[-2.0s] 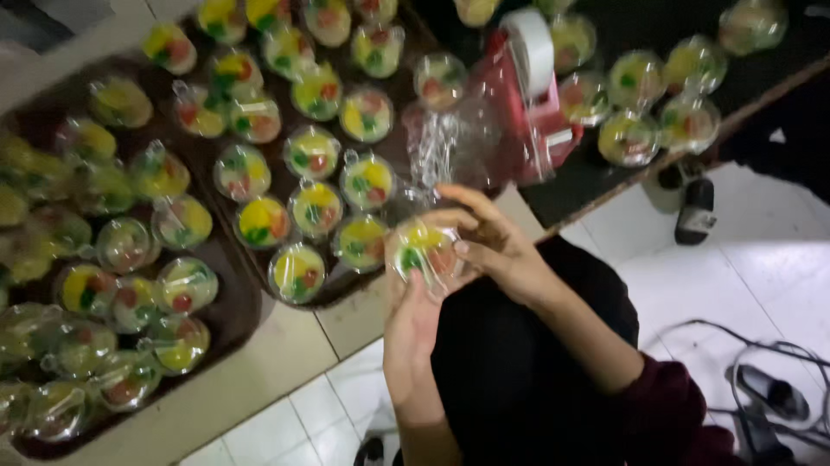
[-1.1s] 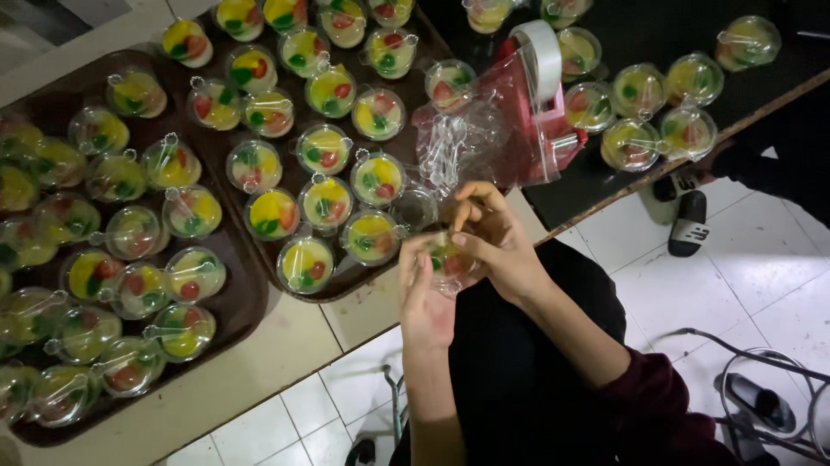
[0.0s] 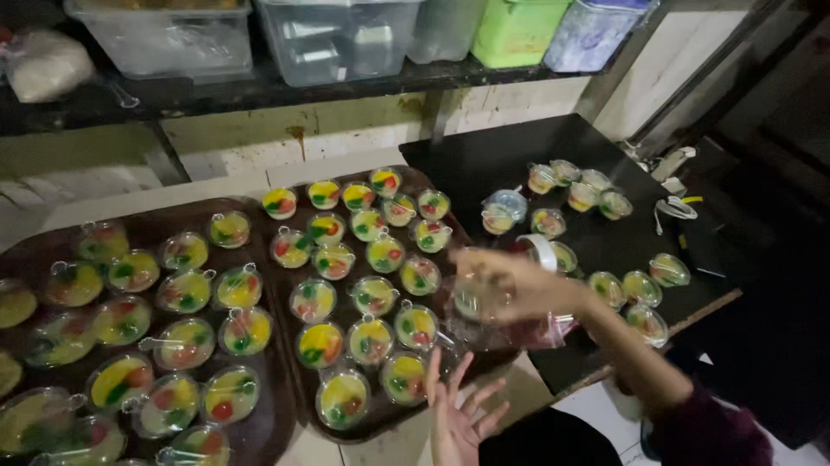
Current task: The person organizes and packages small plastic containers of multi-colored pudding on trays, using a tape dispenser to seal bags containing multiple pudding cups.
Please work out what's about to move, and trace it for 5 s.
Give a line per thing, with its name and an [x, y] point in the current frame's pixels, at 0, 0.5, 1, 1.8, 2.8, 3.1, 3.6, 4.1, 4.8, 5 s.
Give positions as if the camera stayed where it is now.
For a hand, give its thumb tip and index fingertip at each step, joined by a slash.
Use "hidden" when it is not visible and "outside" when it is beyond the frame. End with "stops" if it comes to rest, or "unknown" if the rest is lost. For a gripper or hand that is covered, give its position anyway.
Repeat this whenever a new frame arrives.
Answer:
lidded pudding cup: [480, 293] [417, 162] [423, 179] stops
clear plastic lid: hidden hidden hidden hidden [465, 357] [466, 366] [461, 365] [465, 387] [461, 371] [460, 372]
small clear plastic spoon: hidden hidden hidden hidden [501, 341] [511, 348] [519, 350] [485, 388] [479, 386] [478, 387]
left hand: [438, 387]/[435, 355] [471, 400]/[489, 382] [434, 406]/[444, 391] [436, 409]/[440, 405] [449, 406]/[446, 392] [489, 400]/[466, 373] [473, 393]/[465, 381] [482, 394]/[479, 390] [477, 396]/[473, 392] [474, 395]/[471, 390]
right hand: [486, 329]/[449, 263] [398, 176]/[415, 132] [438, 243]/[433, 239] [477, 358]/[474, 351] [490, 354]/[511, 359] [498, 367]/[529, 373] [525, 379]/[520, 378] [505, 418]/[524, 421] [575, 318]/[573, 311] [569, 312]/[567, 318]

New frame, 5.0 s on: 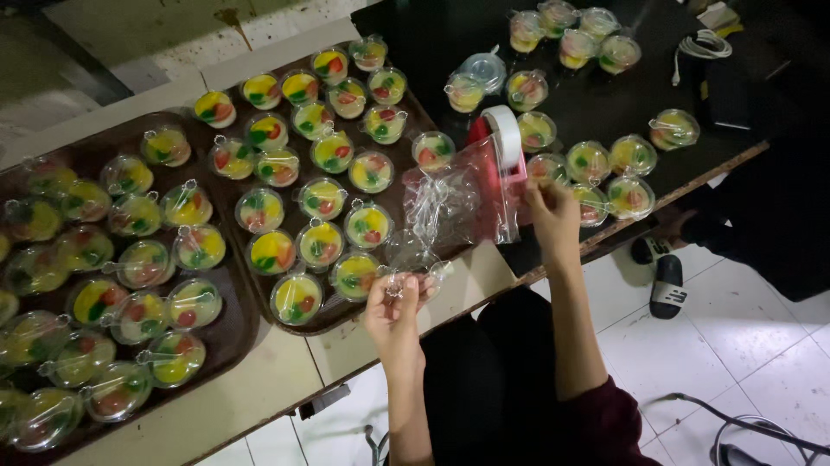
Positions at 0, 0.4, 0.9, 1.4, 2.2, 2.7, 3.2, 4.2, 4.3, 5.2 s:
clear plastic lid: [410, 264] [408, 262] [406, 263] [410, 263] [414, 271] [414, 272] [419, 267] [409, 273] [409, 272] [400, 279]
small clear plastic spoon: [416, 278] [412, 275] [408, 275] [407, 275] [411, 278] [415, 281] [418, 278] [404, 285] [403, 286] [387, 284]
left hand: [411, 286]/[410, 282] [408, 285]/[407, 281] [404, 285]/[402, 284] [406, 287]/[404, 293] [408, 290]/[402, 298] [418, 289]/[412, 293] [427, 287]/[423, 279] [419, 294]/[406, 288] [423, 292]/[408, 291] [401, 291]/[391, 273]
right hand: [522, 192]/[520, 199] [541, 212]/[541, 229] [545, 222]/[542, 239] [419, 296]/[423, 294] [411, 279]/[414, 274] [420, 281]/[465, 217] [434, 273]/[450, 227] [413, 296]/[419, 247] [414, 295]/[416, 248] [416, 315]/[387, 264]

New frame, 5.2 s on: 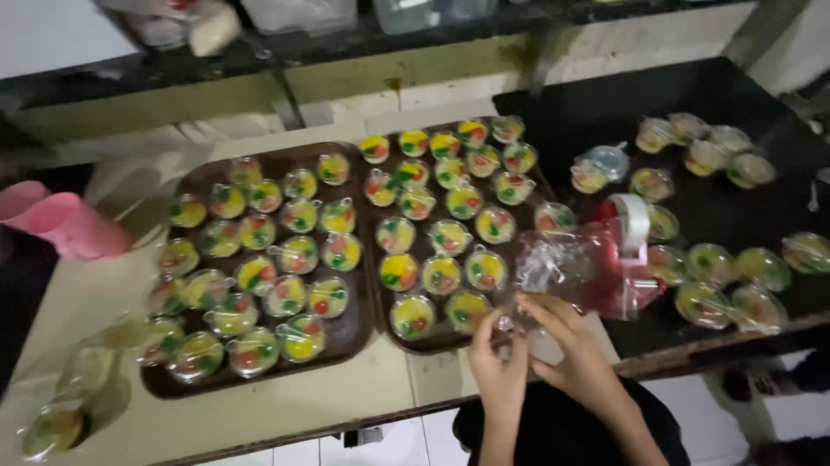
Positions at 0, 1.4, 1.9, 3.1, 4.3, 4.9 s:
multi-colored pudding cup: [373, 149] [371, 148] [410, 197] [545, 343] [494, 322] [379, 139]
clear plastic lid: [511, 326] [366, 143] [407, 191] [555, 335] [496, 312] [376, 134]
left hand: [520, 335]/[513, 316] [453, 339]/[462, 336] [426, 338]/[424, 334] [538, 347]/[538, 333] [477, 323]/[468, 303] [444, 328]/[441, 302]
right hand: [529, 362]/[518, 306] [367, 169]/[352, 127] [403, 226]/[383, 157] [555, 324]/[565, 275] [490, 349]/[484, 283] [356, 147]/[371, 101]

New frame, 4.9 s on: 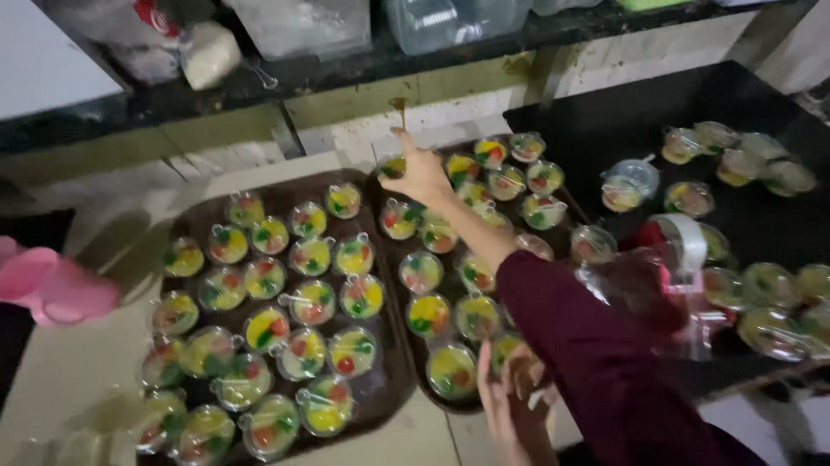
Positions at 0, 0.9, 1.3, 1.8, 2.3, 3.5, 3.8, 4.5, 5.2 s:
clear plastic lid: hidden hidden [577, 345] [577, 345] [577, 345] [524, 368] [532, 367] [564, 370] [564, 376]
left hand: [497, 392]/[482, 353] [493, 403]/[484, 365] [534, 412]/[524, 376] [555, 402]/[558, 381] [540, 402]/[544, 388] [523, 392]/[509, 378] [540, 390]/[512, 368] [587, 394]/[549, 364] [570, 390]/[552, 387]
right hand: [373, 181]/[386, 130] [375, 192]/[368, 173] [603, 302]/[578, 292] [703, 363]/[688, 380] [588, 366]/[597, 334] [540, 353]/[546, 334] [564, 344]/[570, 334] [596, 397]/[596, 384] [738, 313]/[726, 307]

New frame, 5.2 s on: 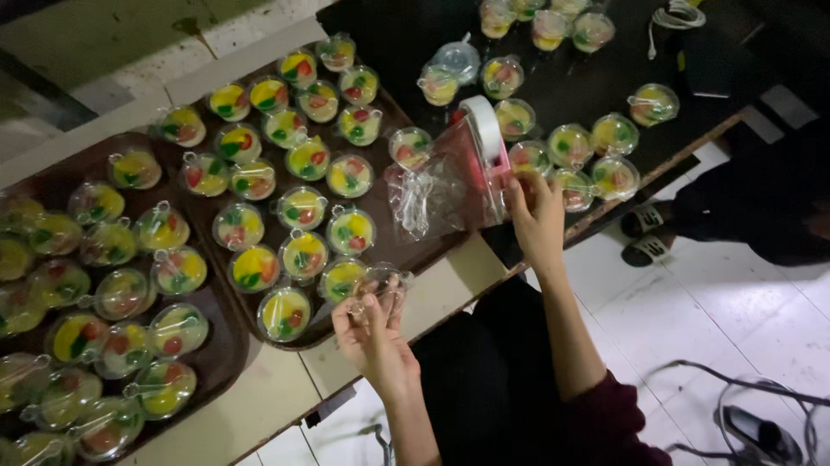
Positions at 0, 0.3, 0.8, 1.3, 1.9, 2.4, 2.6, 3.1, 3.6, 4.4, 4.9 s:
clear plastic lid: [379, 290] [382, 289] [381, 285] [385, 287] [390, 285] [389, 286] [391, 283] [393, 284] [391, 293] [395, 283] [394, 283]
left hand: [369, 305]/[361, 305] [374, 305]/[367, 311] [376, 301]/[369, 311] [378, 304]/[369, 311] [380, 299]/[373, 310] [383, 299]/[375, 307] [385, 298]/[379, 310] stops
right hand: [517, 188]/[513, 184] [534, 187]/[534, 191] [519, 224]/[518, 244] [412, 308]/[407, 306] [412, 311]/[411, 305] [411, 308]/[409, 304] [410, 300]/[408, 295] [402, 308]/[399, 292] [415, 316]/[407, 310] [398, 302]/[400, 290] [400, 294]/[398, 287]

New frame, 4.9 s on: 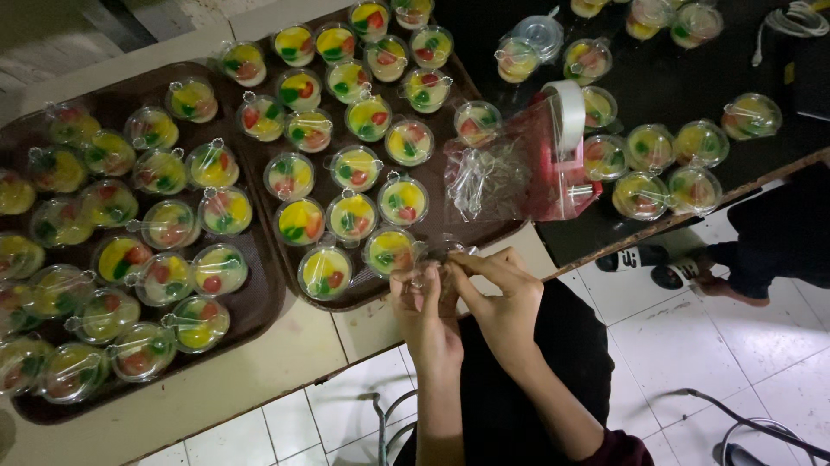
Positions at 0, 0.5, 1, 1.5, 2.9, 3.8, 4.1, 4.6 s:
clear plastic lid: [441, 261] [444, 261] [472, 266] [455, 276] [468, 282] [424, 280] [371, 209] [290, 76]
small clear plastic spoon: [441, 267] [441, 270] [464, 272] [452, 276] [467, 270] [422, 276] hidden hidden
left hand: [434, 277]/[424, 290] [441, 277]/[423, 271] [475, 286]/[446, 285] [469, 288]/[444, 274] [486, 307]/[453, 245] [441, 289]/[410, 248] [366, 289]/[323, 259] [354, 287]/[348, 271]
right hand: [453, 274]/[453, 267] [461, 270]/[504, 226] [466, 273]/[477, 236] [477, 275]/[475, 250] [480, 291]/[482, 278] [450, 319]/[428, 253] [364, 247]/[336, 186] [298, 118]/[281, 77]

